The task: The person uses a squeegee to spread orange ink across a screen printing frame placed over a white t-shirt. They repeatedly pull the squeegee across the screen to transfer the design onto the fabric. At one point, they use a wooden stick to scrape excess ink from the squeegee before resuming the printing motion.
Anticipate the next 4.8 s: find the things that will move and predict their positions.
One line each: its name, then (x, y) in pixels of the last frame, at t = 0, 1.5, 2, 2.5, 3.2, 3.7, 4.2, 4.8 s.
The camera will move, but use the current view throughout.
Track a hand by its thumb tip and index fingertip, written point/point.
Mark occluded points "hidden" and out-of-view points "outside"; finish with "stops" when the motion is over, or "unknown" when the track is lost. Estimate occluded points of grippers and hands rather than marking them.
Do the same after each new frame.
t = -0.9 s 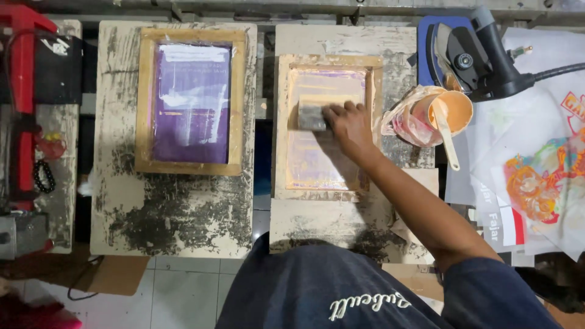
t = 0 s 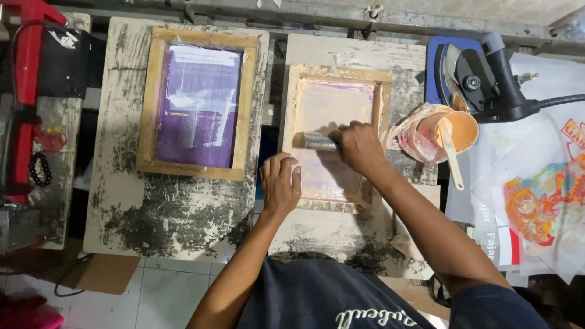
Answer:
metal-handled squeegee: (329, 142) (335, 139) (336, 141) (324, 102) (322, 166) (332, 130) (331, 112) (329, 117)
right hand: (339, 147)/(343, 148) (349, 149)/(352, 146) (342, 139)/(343, 139) (335, 107)/(340, 105) (341, 167)/(343, 166) (337, 137)/(337, 135) (341, 120)/(345, 117) (335, 119)/(333, 117)

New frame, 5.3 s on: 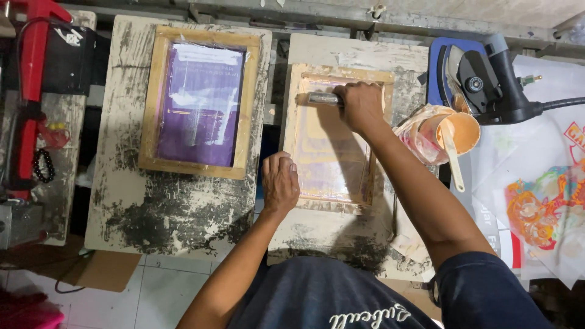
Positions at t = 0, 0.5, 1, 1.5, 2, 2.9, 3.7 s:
metal-handled squeegee: (331, 99) (327, 154) (329, 145) (327, 115) (328, 152) (360, 168) (378, 175)
left hand: (290, 164)/(292, 171) (293, 164)/(291, 171) (292, 166)/(291, 172) (290, 166)/(291, 174) (318, 174)/(311, 153) (306, 198)/(301, 212) (311, 190)/(294, 203)
right hand: (341, 108)/(343, 106) (339, 160)/(340, 156) (338, 149)/(334, 144) (336, 124)/(340, 120) (339, 160)/(339, 154) (361, 169)/(369, 165) (381, 181)/(388, 175)

